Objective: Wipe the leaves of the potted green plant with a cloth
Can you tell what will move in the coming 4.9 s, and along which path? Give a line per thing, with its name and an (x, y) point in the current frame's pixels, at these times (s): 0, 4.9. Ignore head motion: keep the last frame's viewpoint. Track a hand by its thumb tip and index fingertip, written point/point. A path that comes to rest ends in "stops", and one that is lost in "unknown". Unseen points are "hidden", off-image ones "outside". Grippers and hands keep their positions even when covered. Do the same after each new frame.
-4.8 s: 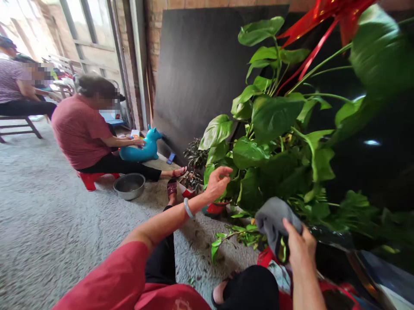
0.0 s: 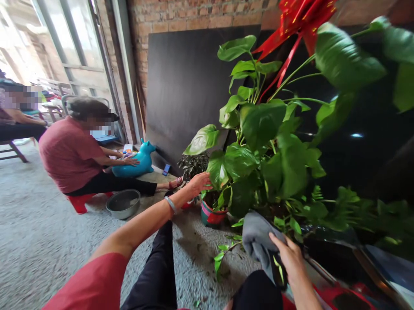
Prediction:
grey and yellow cloth: (262, 243) (280, 220)
left hand: (211, 175)/(210, 176) (241, 197)/(239, 180)
right hand: (272, 229)/(273, 231) (291, 204)/(290, 203)

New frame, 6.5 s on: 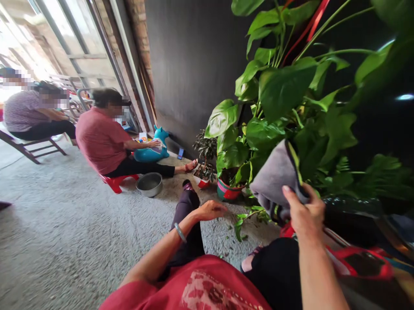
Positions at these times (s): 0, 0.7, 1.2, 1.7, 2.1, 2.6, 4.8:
grey and yellow cloth: (276, 183) (261, 196) (254, 191) (250, 190) (239, 205) (239, 181) (285, 176)
left hand: (222, 214)/(227, 213) (247, 181)/(248, 172) unknown
right hand: (283, 187)/(283, 184) (270, 183)/(270, 184) (263, 180)/(263, 184) (260, 180)/(260, 184) (246, 187)/(247, 189) (243, 173)/(243, 174) (302, 165)/(301, 165)

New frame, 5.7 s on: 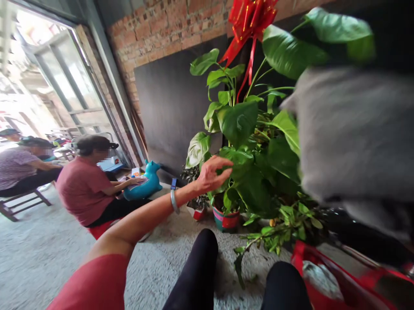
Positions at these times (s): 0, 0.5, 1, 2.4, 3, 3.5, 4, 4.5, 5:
grey and yellow cloth: hidden hidden (267, 161) (324, 156) (344, 163) (338, 187) (316, 226) (316, 213) (266, 221)
left hand: (231, 169)/(233, 165) (282, 134)/(282, 131) (272, 143)/(269, 135) (252, 166)/(258, 147) (249, 171)/(255, 155) (255, 171)/(260, 151) (249, 170)/(255, 148) (214, 173)/(220, 169) unknown

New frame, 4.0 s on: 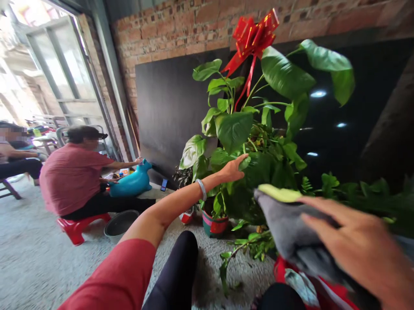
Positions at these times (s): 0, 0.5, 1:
grey and yellow cloth: (298, 231) (298, 219) (253, 225)
left hand: (240, 176)/(248, 155) (207, 176)/(213, 172) unknown
right hand: (302, 211)/(289, 200) (301, 212)/(292, 202) (257, 204)/(247, 197)

